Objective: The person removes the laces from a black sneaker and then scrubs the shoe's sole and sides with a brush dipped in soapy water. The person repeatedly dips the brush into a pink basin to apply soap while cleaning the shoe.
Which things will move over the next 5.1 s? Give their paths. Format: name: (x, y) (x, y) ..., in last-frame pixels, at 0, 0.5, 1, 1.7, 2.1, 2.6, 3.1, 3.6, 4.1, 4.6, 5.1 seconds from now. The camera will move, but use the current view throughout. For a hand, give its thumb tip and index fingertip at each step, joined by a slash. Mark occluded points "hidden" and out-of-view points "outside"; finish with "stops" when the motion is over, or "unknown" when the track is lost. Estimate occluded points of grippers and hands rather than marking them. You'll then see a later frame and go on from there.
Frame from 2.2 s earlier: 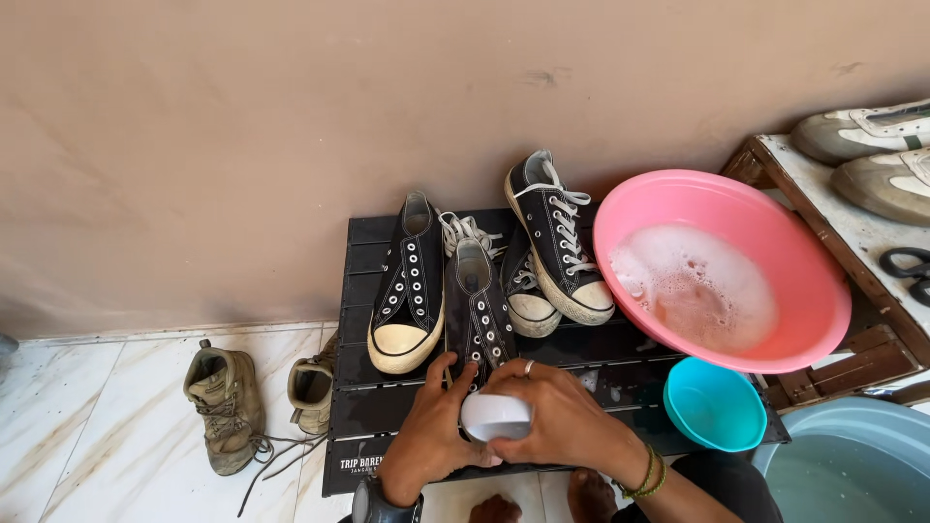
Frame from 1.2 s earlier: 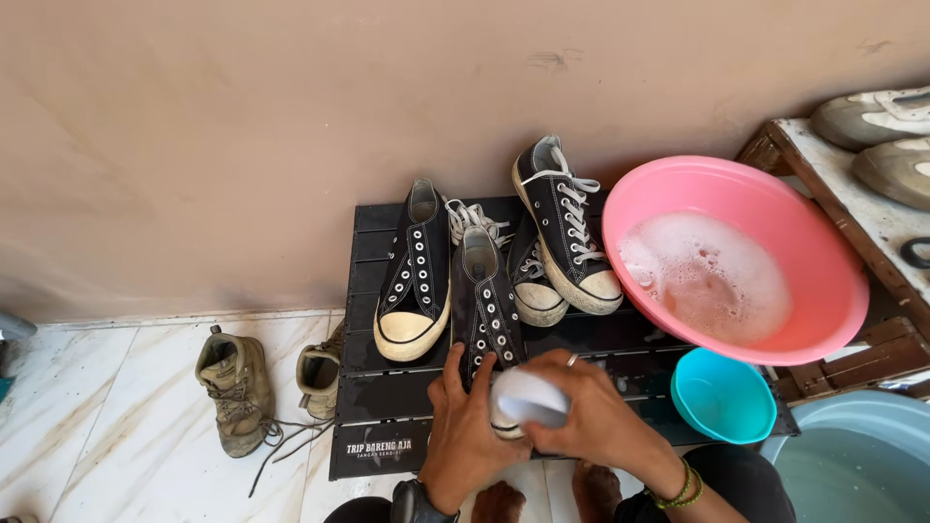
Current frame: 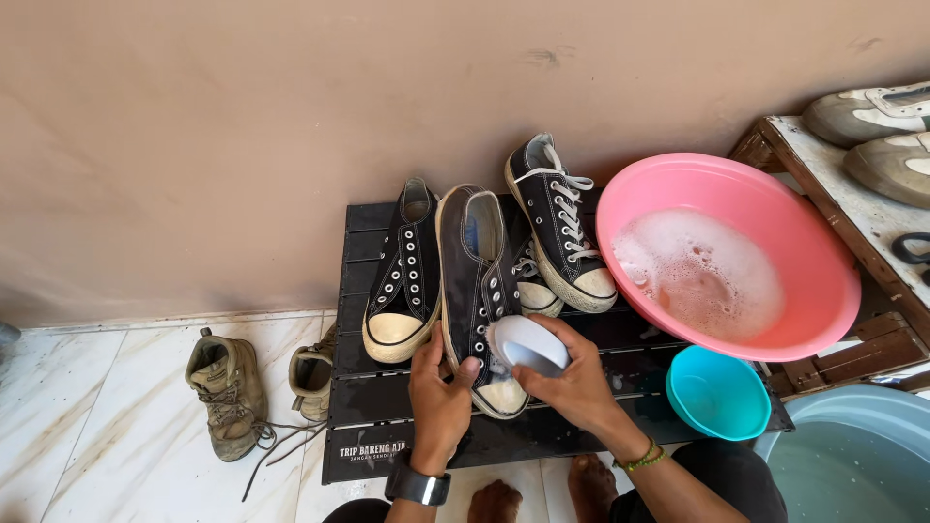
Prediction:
white scrub brush: (526, 346) (531, 339) (522, 361) (506, 380) (496, 384) (495, 390) (488, 365) (485, 369) (496, 361) (537, 367) (539, 358)
left hand: (475, 355)/(436, 325) (508, 388)/(473, 342) (514, 414)/(475, 344) (521, 412)/(467, 336) (506, 415)/(450, 331) (502, 416)/(446, 325) (510, 423)/(438, 318) (488, 427)/(443, 321) (498, 434)/(461, 332) (516, 409)/(497, 351) (515, 410)/(500, 356)
right hand: (515, 369)/(523, 321) (520, 358)/(535, 318) (519, 385)/(519, 336) (507, 402)/(488, 348) (503, 409)/(473, 357) (501, 412)/(466, 372) (493, 389)/(470, 339) (490, 394)/(472, 346) (498, 388)/(493, 342) (537, 394)/(532, 339) (537, 384)/(533, 329)

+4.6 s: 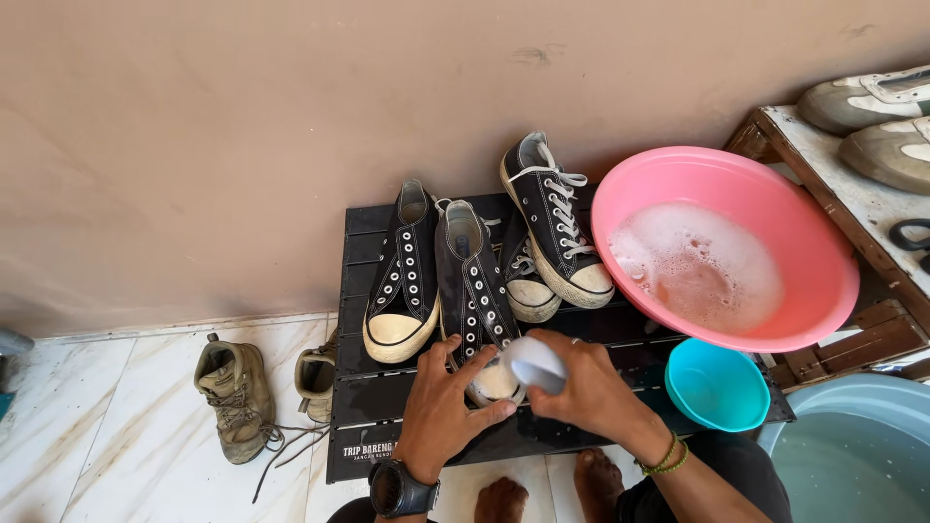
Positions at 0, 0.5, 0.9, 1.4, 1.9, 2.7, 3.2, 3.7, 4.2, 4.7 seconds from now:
white scrub brush: (533, 365) (535, 356) (531, 371) (532, 370) (524, 393) (525, 384) (528, 387) (529, 383) (526, 380) (535, 360)
left hand: (514, 407)/(494, 350) (513, 408)/(497, 355) (513, 410)/(492, 360) (512, 410)/(492, 361) (504, 416)/(491, 361) (509, 413)/(491, 359) (506, 415)/(492, 361) (502, 412)/(485, 363) (513, 420)/(478, 362) (510, 414)/(461, 365)
right hand: (533, 392)/(527, 337) (534, 382)/(529, 327) (532, 402)/(515, 345) (533, 399)/(517, 342) (530, 421)/(501, 379) (532, 414)/(505, 363) (537, 416)/(506, 371) (534, 414)/(506, 373) (530, 411)/(503, 366) (526, 397)/(519, 334)

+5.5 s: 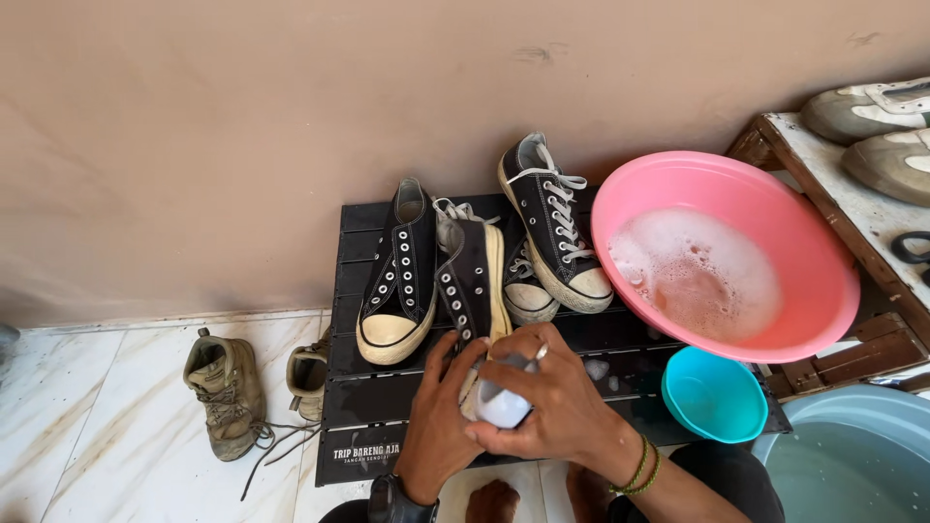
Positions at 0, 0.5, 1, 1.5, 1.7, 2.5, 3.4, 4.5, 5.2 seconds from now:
white scrub brush: (503, 395) (513, 377) (508, 411) (529, 383) (541, 361) (529, 369) (511, 393) (517, 375) (521, 333)
left hand: (504, 406)/(485, 343) (505, 404)/(492, 340) (504, 409)/(487, 339) (522, 405)/(493, 344) (536, 443)/(493, 344) (503, 420)/(477, 351) (497, 404)/(472, 340) (488, 406)/(468, 343) (494, 395)/(471, 342)
right hand: (466, 429)/(480, 372) (484, 390)/(493, 355) (472, 436)/(485, 391) (495, 397)/(518, 369) (508, 364)/(530, 355) (515, 406)/(514, 344) (495, 438)/(500, 397) (507, 421)/(506, 389) (505, 373)/(511, 335)

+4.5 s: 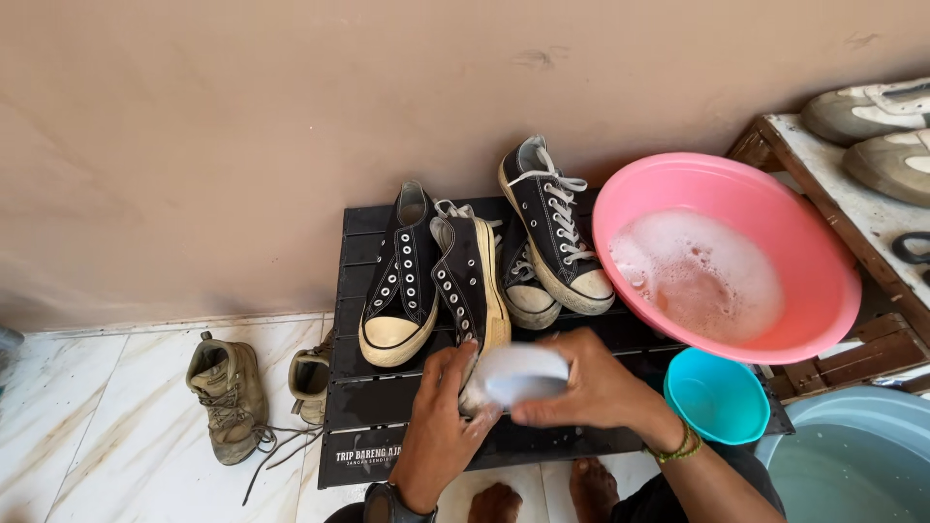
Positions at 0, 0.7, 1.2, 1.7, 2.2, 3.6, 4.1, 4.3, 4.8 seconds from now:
white scrub brush: (522, 375) (525, 334) (529, 328) (526, 330) (530, 334) (509, 381) (497, 405) (518, 360) (523, 344)
right hand: (512, 421)/(510, 389) (509, 373)/(515, 335) (510, 362)/(522, 331) (512, 366)/(518, 331) (514, 372)/(521, 339) (497, 411)/(504, 354) (484, 442)/(486, 391) (501, 399)/(505, 352) (506, 379)/(517, 339)

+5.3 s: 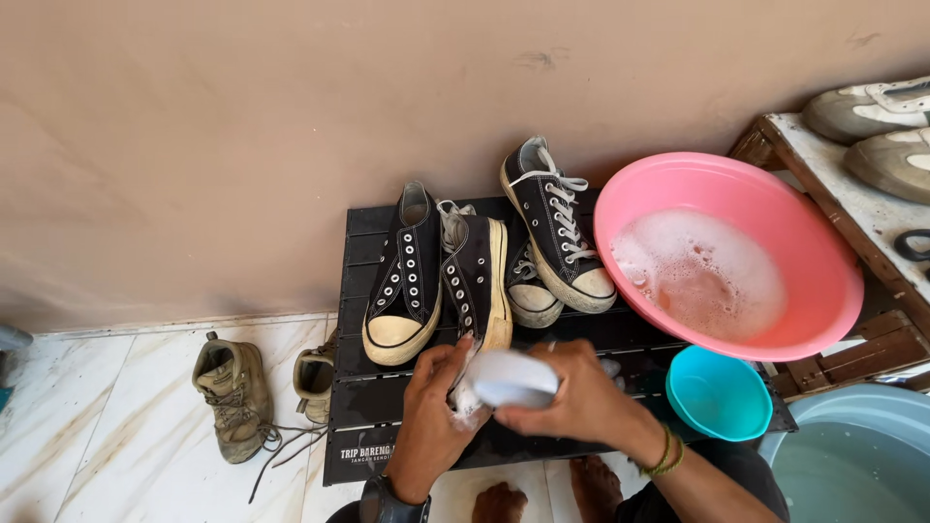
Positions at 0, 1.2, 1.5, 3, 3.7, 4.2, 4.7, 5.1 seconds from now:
white scrub brush: (511, 379) (521, 348) (529, 328) (521, 331) (521, 349) (513, 364) (510, 357) (523, 322)
left hand: (483, 403)/(470, 337) (497, 391)/(474, 335) (501, 391)/(476, 334) (497, 395)/(476, 339) (494, 393)/(472, 336) (489, 393)/(461, 332) (492, 395)/(468, 332) (498, 395)/(471, 330)
right hand: (495, 417)/(498, 387) (505, 380)/(524, 340) (509, 361)/(522, 324) (509, 370)/(505, 331) (509, 389)/(506, 359) (503, 401)/(518, 383) (498, 393)/(522, 378) (505, 355)/(517, 330)

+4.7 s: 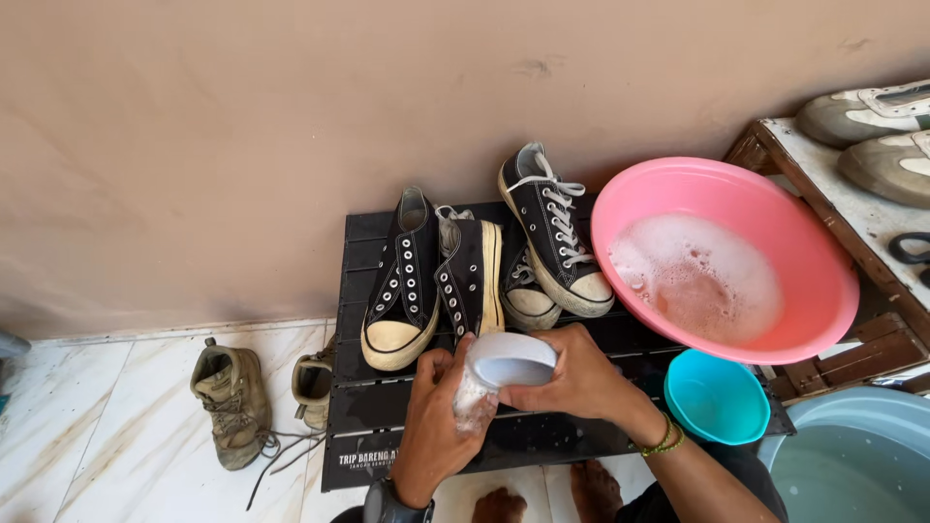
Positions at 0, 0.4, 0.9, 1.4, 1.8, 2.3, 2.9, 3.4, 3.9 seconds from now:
white scrub brush: (510, 360) (522, 326) (518, 326) (519, 330) (516, 342) (509, 349) (518, 335) (514, 327) (516, 326)
right hand: (498, 396)/(522, 381) (505, 358)/(517, 333) (500, 357)/(514, 332) (502, 363)/(515, 334) (510, 375)/(510, 315) (519, 369)/(494, 329) (503, 367)/(504, 299) (494, 370)/(503, 305) (498, 362)/(508, 319)

